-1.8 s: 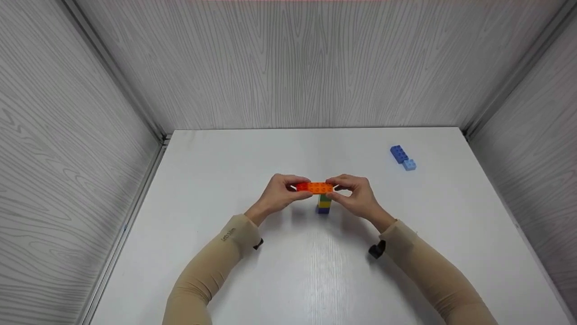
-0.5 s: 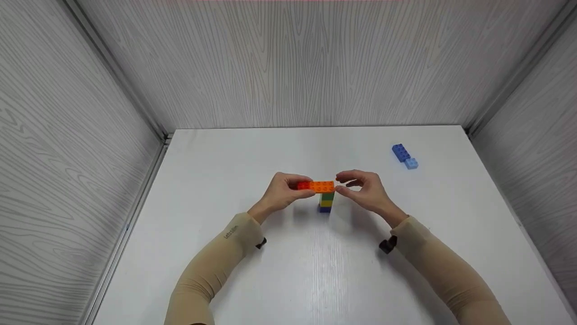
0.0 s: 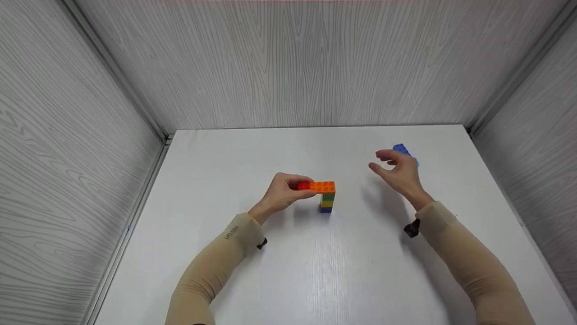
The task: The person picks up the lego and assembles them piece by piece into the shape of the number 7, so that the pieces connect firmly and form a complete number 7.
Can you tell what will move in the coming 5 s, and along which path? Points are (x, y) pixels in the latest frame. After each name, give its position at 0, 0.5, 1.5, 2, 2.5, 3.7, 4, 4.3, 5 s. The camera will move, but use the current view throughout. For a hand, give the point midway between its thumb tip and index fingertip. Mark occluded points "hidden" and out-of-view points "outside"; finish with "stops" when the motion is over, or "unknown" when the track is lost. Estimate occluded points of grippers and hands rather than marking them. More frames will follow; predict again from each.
long blue lego brick: (401, 149) (401, 149) (402, 150) (402, 146) (391, 149) (343, 167) (332, 173) (320, 179) (313, 182)
right hand: (369, 155) (396, 147) (401, 150) (402, 145) (392, 147) (344, 164) (331, 169) (321, 175) (314, 179)

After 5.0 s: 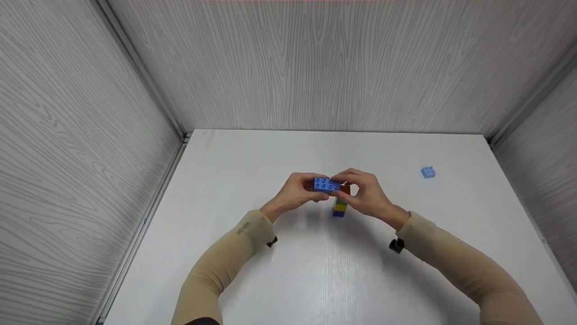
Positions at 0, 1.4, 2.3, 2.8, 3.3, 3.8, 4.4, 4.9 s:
right hand: (327, 182) (329, 184) (327, 184) (326, 184) (329, 184) (348, 175) (396, 164) (420, 164)

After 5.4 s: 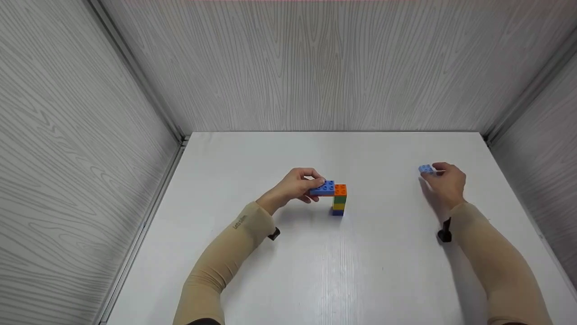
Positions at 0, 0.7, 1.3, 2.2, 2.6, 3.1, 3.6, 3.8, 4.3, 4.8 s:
small light blue lego brick: (426, 170) (427, 169) (417, 168) (373, 174) (355, 180) (343, 187) stops
right hand: (424, 164) (423, 166) (413, 164) (370, 170) (352, 176) (341, 182) (337, 184) (336, 185) (336, 182) (338, 177)

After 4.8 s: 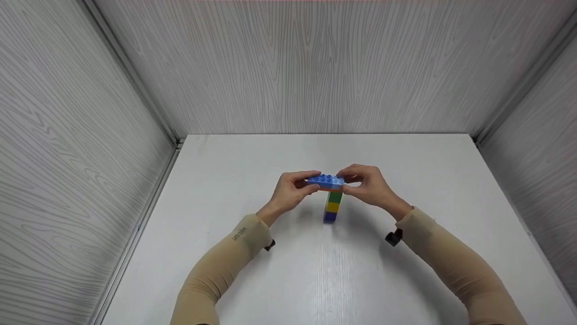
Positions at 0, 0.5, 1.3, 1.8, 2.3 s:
multicolored lego assembly: (334, 197) (336, 192) (336, 187) (340, 181) (338, 183)
long blue lego brick: (320, 181) (318, 176) (318, 172) (322, 166) (322, 169)
small light blue lego brick: (337, 182) (336, 176) (335, 172) stops
left hand: (317, 175) (314, 170) stops
right hand: (332, 178) (332, 182) (335, 191) (339, 187) (338, 188)

